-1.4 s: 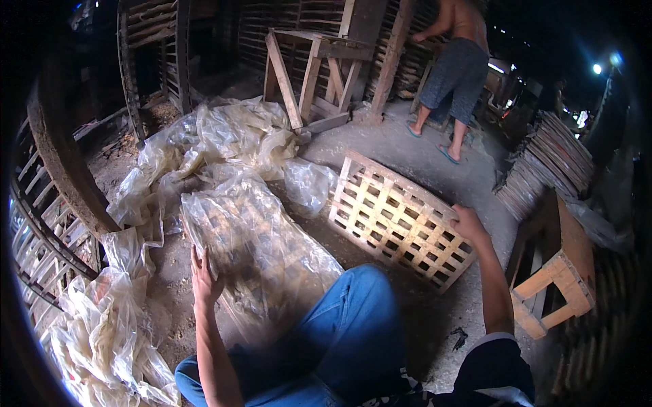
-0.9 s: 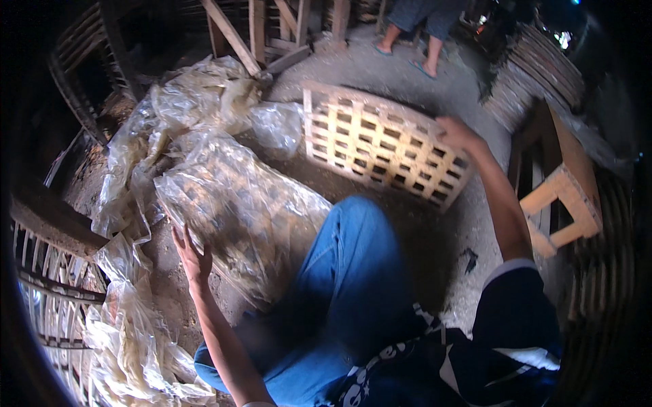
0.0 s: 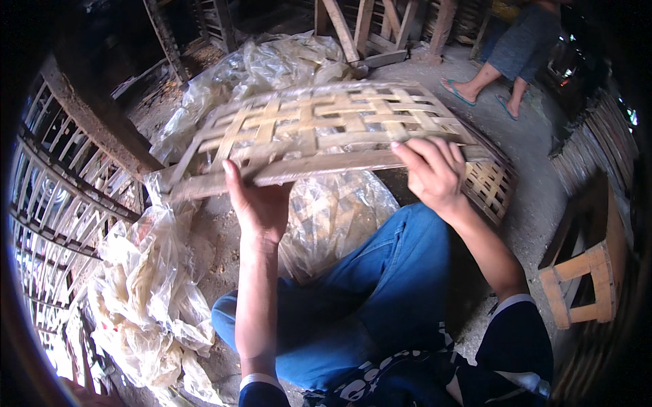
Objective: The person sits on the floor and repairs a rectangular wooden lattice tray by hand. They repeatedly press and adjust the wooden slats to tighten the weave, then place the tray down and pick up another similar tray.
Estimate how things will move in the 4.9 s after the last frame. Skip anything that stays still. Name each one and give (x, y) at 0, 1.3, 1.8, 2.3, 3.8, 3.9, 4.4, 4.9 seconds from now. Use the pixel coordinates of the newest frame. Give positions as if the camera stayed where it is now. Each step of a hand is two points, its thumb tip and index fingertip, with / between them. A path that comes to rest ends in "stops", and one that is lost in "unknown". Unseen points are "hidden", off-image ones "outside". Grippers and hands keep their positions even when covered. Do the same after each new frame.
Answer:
woven bamboo lattice tray: (321, 124) (271, 158) (264, 159) (263, 156) (281, 160) (280, 157) (271, 158) (266, 153)
left hand: (217, 163)/(255, 138) (179, 224)/(191, 177) (178, 228)/(195, 175) (179, 230)/(194, 174) (178, 224)/(189, 175) (178, 224)/(190, 172) (179, 226)/(194, 174) (179, 227)/(196, 174)
right hand: (412, 153)/(397, 144) (346, 90)/(326, 62) (319, 74)/(311, 65) (321, 73)/(322, 67) (371, 121)/(381, 100) (364, 116)/(374, 95) (346, 107)/(344, 93) (347, 100)/(344, 90)

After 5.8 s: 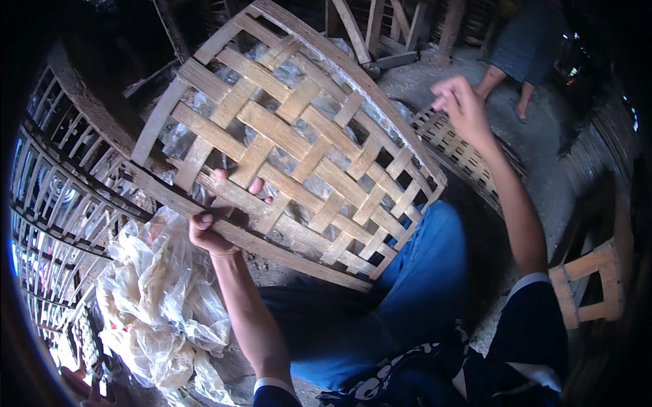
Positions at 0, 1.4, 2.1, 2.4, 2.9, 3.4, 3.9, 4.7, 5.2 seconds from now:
woven bamboo lattice tray: (291, 151) (303, 156) (302, 156) (307, 159) (303, 161) (295, 153) (296, 159) (298, 163) (300, 157)
left hand: (203, 221)/(219, 170) (198, 222)/(211, 172) (197, 222)/(209, 174) (196, 221)/(206, 176) (194, 221)/(200, 174) (202, 222)/(212, 175) stops
right hand: (443, 90)/(442, 91) (384, 133)/(384, 127) (426, 137)/(432, 135) (488, 210)/(485, 199) (451, 158)/(453, 144) (391, 134)/(383, 127) (429, 130)/(432, 126) (431, 164)/(441, 142) (416, 132)/(410, 132)

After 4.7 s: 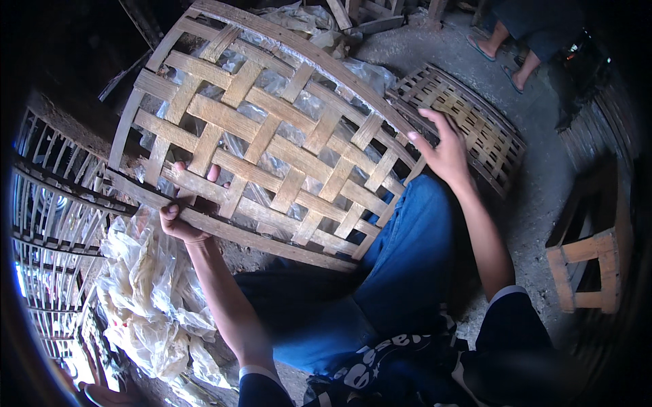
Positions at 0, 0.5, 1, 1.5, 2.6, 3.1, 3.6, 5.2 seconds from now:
woven bamboo lattice tray: (267, 140) (267, 134) (265, 131) (242, 153) (245, 134) (248, 154) (257, 159) (272, 168)
left hand: (170, 210)/(180, 163) (175, 212)/(182, 160) (173, 210)/(182, 159) (179, 212)/(188, 161) (179, 214)/(190, 157) (177, 211)/(187, 153) (177, 208)/(190, 151) (178, 204)/(195, 150)
right hand: (413, 133)/(424, 109) (395, 99)/(389, 99) (439, 97)/(433, 97) (479, 178)/(480, 176) (294, 41)/(309, 25) (312, 47)/(314, 27) (322, 155)/(316, 131) (489, 182)/(488, 173)

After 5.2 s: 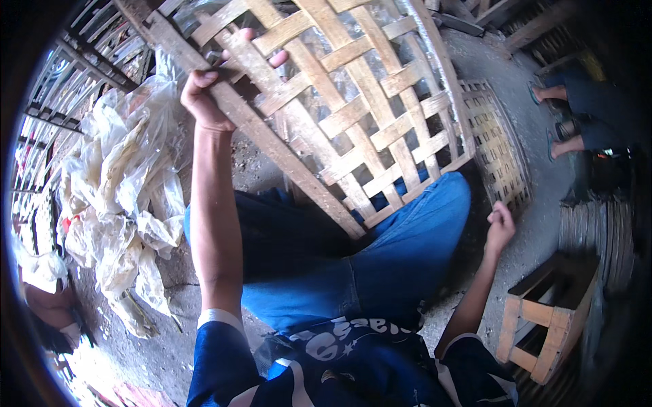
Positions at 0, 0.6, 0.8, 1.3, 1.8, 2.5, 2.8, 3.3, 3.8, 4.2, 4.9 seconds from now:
woven bamboo lattice tray: (331, 86) (329, 76) (325, 57) (305, 2) outside (360, 80) (351, 83) (335, 102) (342, 94) stops
left hand: (200, 79)/(252, 27) (202, 70)/(242, 32) (178, 63)/(218, 23) (127, 50)/(171, 4) (236, 43)/(232, 38) (289, 74)/(278, 89) (291, 87)/(280, 97) (280, 121)/(265, 123) (294, 120)/(276, 122) (296, 124)/(281, 130) (294, 120)/(280, 131)
right hand: (496, 209)/(499, 200) (449, 194)/(469, 178) (293, 248)/(311, 172) (297, 117)/(281, 65) (417, 14)/(417, 0) (423, 73)/(421, 74) (408, 74)/(411, 79) (390, 88)/(395, 87) (310, 114)/(306, 89) (305, 114)/(301, 100) (302, 112)/(303, 103)

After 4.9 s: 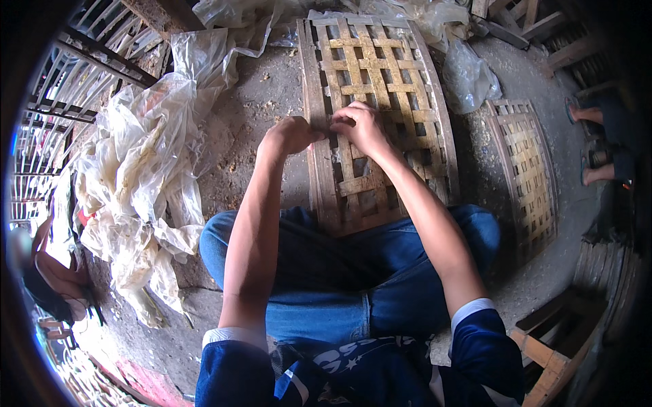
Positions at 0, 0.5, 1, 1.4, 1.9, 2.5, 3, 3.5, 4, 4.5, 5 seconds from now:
right hand: (333, 127)/(335, 117) (332, 127)/(335, 119) (335, 124)/(338, 119) (335, 124)/(338, 118) (336, 124)/(338, 118) (339, 124)/(337, 117) (334, 123)/(333, 118) (344, 124)/(329, 113) (337, 126)/(338, 119) (341, 124)/(342, 121) (569, 124)/(569, 119)

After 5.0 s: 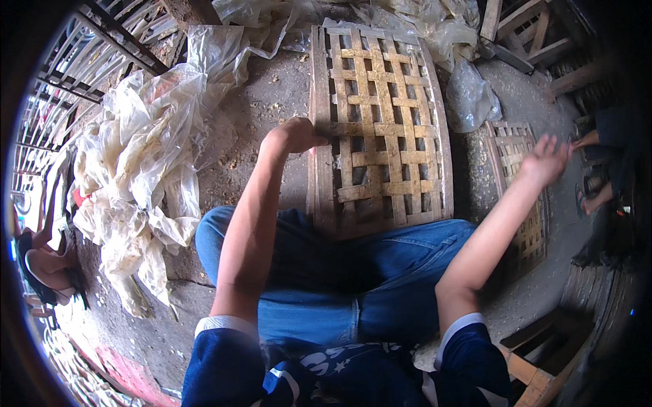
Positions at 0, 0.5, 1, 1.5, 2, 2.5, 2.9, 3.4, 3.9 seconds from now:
right hand: (566, 148)/(566, 143) (377, 96)/(387, 80) (342, 135)/(338, 123) (341, 136)/(339, 131) (479, 95)/(478, 86) (457, 130)/(461, 125) (349, 170)/(347, 151) (339, 170)/(339, 160) (339, 166)/(341, 162)

